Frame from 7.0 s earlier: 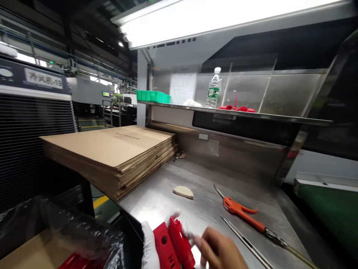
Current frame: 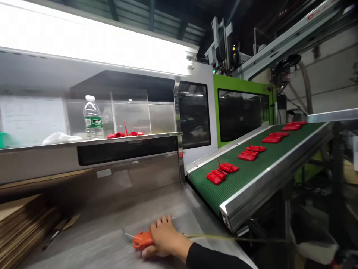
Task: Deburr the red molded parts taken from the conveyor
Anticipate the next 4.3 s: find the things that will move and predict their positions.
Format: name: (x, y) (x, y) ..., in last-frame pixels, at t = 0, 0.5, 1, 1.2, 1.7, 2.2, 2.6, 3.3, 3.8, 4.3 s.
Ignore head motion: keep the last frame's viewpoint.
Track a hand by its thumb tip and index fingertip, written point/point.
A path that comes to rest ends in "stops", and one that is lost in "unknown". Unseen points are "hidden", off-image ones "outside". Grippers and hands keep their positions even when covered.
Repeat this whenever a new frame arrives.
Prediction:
red molded pair joined by a sprue: (222, 173) (222, 173) (164, 220) (146, 232) (152, 234) (155, 237) (157, 236) (160, 231) (159, 230) (154, 236)
orange air blow gun: (149, 239) (155, 243) stops
right hand: (144, 260)/(153, 233) (215, 160)/(218, 158) (168, 207)/(170, 216) (153, 227)/(149, 225) (171, 208)/(163, 211) (174, 211)/(165, 216) (175, 213)/(165, 219) (174, 214)/(168, 218) (175, 217)/(171, 207) (172, 228)/(167, 217)

